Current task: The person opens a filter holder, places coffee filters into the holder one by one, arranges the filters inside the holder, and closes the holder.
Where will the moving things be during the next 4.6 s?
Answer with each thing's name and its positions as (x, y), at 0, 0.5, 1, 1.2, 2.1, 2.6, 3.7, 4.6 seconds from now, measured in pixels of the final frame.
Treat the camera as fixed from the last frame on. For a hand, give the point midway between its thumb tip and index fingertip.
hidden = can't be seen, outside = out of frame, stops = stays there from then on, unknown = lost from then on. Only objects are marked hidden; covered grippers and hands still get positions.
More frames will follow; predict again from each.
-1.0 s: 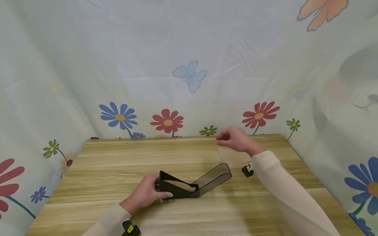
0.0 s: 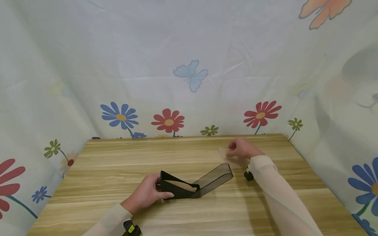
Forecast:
brown paper coffee filter: (234, 159) (233, 159) (233, 158) (233, 158) (233, 157) (235, 155) (235, 148) (230, 143)
right hand: (229, 151) (230, 153) (232, 152) (232, 152) (234, 151) (235, 150) (236, 145) (232, 141)

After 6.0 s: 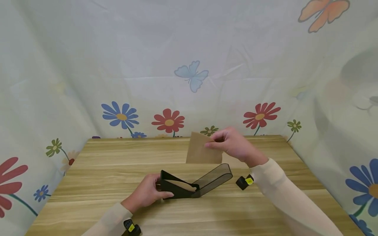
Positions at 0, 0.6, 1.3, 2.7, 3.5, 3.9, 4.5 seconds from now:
brown paper coffee filter: (203, 149) (195, 159) (188, 169) (180, 177) (180, 179) (179, 180) (179, 183)
right hand: (208, 147) (200, 157) (191, 165) (185, 174) (186, 179) stops

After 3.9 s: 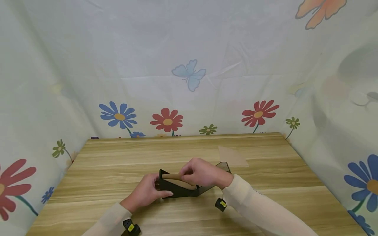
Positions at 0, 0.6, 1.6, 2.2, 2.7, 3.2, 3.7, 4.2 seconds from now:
right hand: (186, 179) (184, 180) (184, 183) (188, 165) (206, 142) (219, 143) (225, 148) (226, 150)

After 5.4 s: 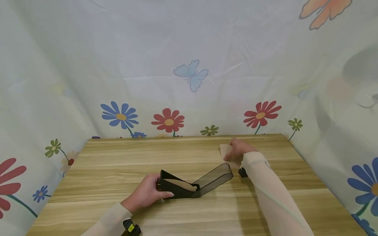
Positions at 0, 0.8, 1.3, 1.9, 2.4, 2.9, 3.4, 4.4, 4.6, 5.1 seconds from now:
brown paper coffee filter: (231, 155) (231, 159) (229, 154) (225, 148) (221, 140) (214, 139) (206, 146) (191, 166) (190, 170) (188, 173)
right hand: (228, 151) (232, 155) (231, 152) (231, 144) (226, 139) (217, 139) (212, 147) (198, 164) (196, 166) (194, 170)

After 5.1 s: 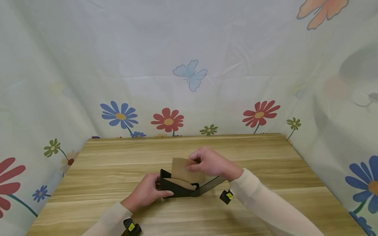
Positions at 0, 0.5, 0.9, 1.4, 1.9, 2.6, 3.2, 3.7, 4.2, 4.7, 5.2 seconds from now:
brown paper coffee filter: (187, 170) (183, 175) (180, 178) (179, 180) (179, 181) (179, 182) (177, 182) (177, 182) hidden hidden hidden
right hand: (193, 169) (193, 173) (191, 176) (188, 180) (189, 180) (183, 183) (185, 187) (183, 189) (185, 177) (201, 167) (215, 168)

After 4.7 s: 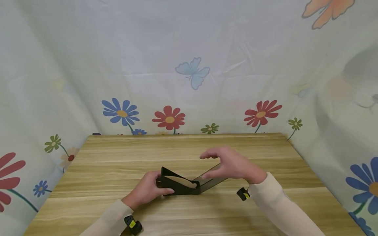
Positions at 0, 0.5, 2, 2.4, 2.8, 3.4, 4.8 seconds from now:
black filter holder with translucent hinged lid: (185, 189) (186, 189) (184, 186) (183, 185) (182, 184) (181, 183) (179, 181)
right hand: (203, 166) (216, 167) (206, 167) (198, 168) (194, 169) (190, 170) (182, 176)

